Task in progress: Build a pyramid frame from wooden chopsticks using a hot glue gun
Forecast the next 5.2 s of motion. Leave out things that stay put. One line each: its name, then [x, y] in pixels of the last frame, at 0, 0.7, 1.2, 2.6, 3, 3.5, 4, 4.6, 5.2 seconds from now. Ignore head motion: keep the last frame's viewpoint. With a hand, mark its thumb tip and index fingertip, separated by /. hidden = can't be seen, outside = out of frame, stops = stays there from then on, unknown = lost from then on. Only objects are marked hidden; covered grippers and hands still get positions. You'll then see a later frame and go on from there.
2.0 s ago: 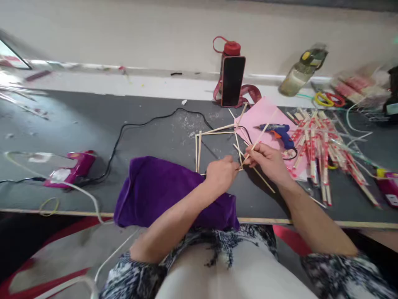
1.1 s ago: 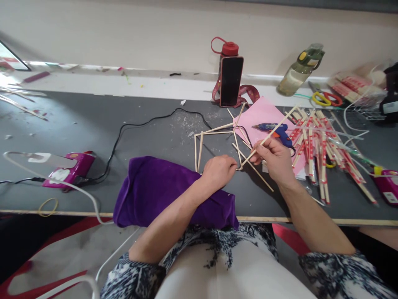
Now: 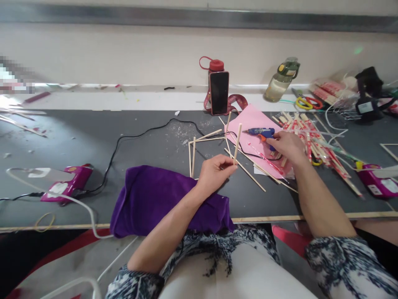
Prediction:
wooden chopstick: [238, 143] [231, 142] [231, 142] [213, 138] [211, 140] stops
blue hot glue gun: [264, 135] [269, 127] [269, 127] [262, 152] stops
left hand: [236, 168]/[237, 166] [238, 165]/[237, 164] [236, 168]/[236, 166] [234, 160]/[231, 157] [233, 160]/[229, 157] [232, 160]/[229, 157] [231, 160]/[228, 157] [231, 161]/[230, 158] [233, 161]/[230, 161]
right hand: [268, 141]/[271, 143] [273, 134]/[271, 133] [270, 133]/[268, 134] [265, 158]/[267, 160] [265, 159]/[267, 162] stops

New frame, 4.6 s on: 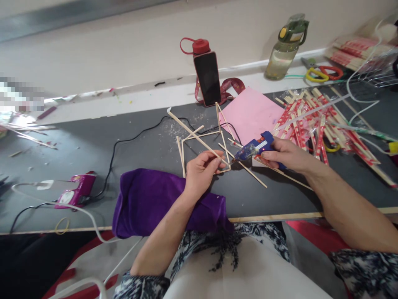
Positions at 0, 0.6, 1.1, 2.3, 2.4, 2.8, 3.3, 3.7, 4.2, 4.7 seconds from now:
wooden chopstick: [198, 139] [199, 139] [202, 142] [209, 146] [210, 146] [212, 145] [214, 145] [214, 144] [215, 145] [218, 145]
blue hot glue gun: [256, 147] [256, 147] [256, 148] [270, 133] [272, 129] [271, 119] [264, 111] [258, 117] stops
left hand: [222, 159]/[223, 155] [224, 159]/[223, 158] [227, 161]/[224, 161] [227, 164]/[226, 166] [228, 164]/[226, 166] [227, 165]/[226, 167] [227, 164]/[227, 167] [228, 164]/[227, 166] [229, 163]/[227, 167] [230, 164]/[228, 169]
right hand: [261, 155]/[267, 158] [261, 155]/[266, 158] [262, 157]/[264, 157] [269, 140]/[272, 142] [271, 136]/[273, 138] [268, 129]/[273, 125] [263, 121]/[266, 119] [260, 122]/[267, 117] [235, 171]/[235, 170] [233, 170]/[234, 171]

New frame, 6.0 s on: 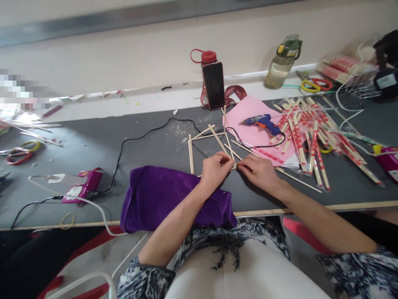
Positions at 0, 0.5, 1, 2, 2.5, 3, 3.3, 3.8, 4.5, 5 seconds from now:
wooden chopstick: [221, 145] [217, 144] [223, 144] [224, 145] [223, 144] [226, 145] [227, 144] [229, 145] stops
wooden chopstick: [239, 158] [239, 158] [239, 158] [243, 160] [246, 150] [245, 153] stops
left hand: [233, 162]/[232, 164] [232, 160]/[231, 155] [233, 160]/[234, 164] [234, 161]/[235, 166] [233, 161]/[234, 167] [234, 161]/[235, 166] [233, 160]/[235, 165] [235, 161]/[235, 165] [237, 161]/[236, 167] [237, 162]/[235, 169]
right hand: [240, 167]/[237, 166] [241, 166]/[237, 165] [238, 169]/[236, 166] [247, 166]/[245, 161] [255, 162]/[254, 160] [238, 170]/[237, 168] stops

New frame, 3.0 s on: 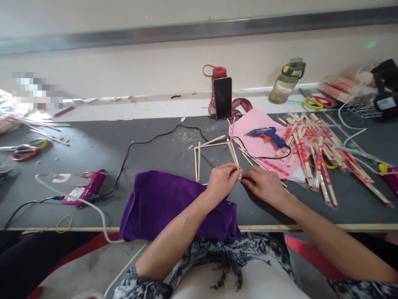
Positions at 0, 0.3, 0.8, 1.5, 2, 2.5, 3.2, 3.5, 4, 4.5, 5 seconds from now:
wooden chopstick: [233, 154] [234, 153] [235, 154] [237, 155] [237, 154] [242, 152] [252, 148] [250, 148] [249, 148] [247, 148] [245, 151]
left hand: [241, 171]/[241, 176] [240, 170]/[241, 175] [242, 171]/[242, 176] [244, 171]/[243, 177] [243, 172]/[242, 180] [245, 174]/[245, 170] [238, 181]/[236, 178] [238, 179]/[234, 181] [239, 181]/[237, 180] [242, 178]/[237, 180] [243, 178]/[238, 180]

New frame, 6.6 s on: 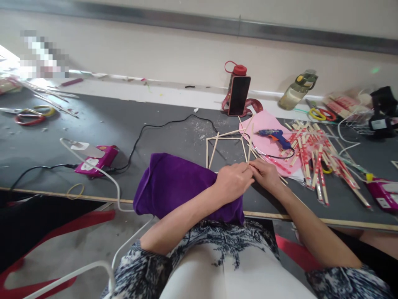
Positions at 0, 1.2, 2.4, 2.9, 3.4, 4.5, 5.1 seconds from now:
left hand: [252, 182]/[247, 178] [199, 143]/[200, 144] [208, 149]/[203, 153] [207, 155]/[203, 157] [207, 154]/[204, 156] [207, 147]/[204, 150] [207, 147]/[205, 151]

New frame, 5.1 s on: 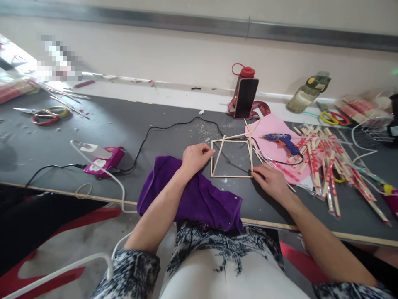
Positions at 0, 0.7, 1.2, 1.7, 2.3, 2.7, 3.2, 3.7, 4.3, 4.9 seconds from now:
left hand: [212, 151]/[210, 154] [220, 150]/[220, 151] [248, 172]/[249, 162] [247, 163]/[248, 151] [248, 165]/[251, 155] [249, 165]/[254, 157] [243, 162]/[244, 152] [219, 134]/[225, 128] [237, 143]/[242, 134] [239, 144]/[242, 139]

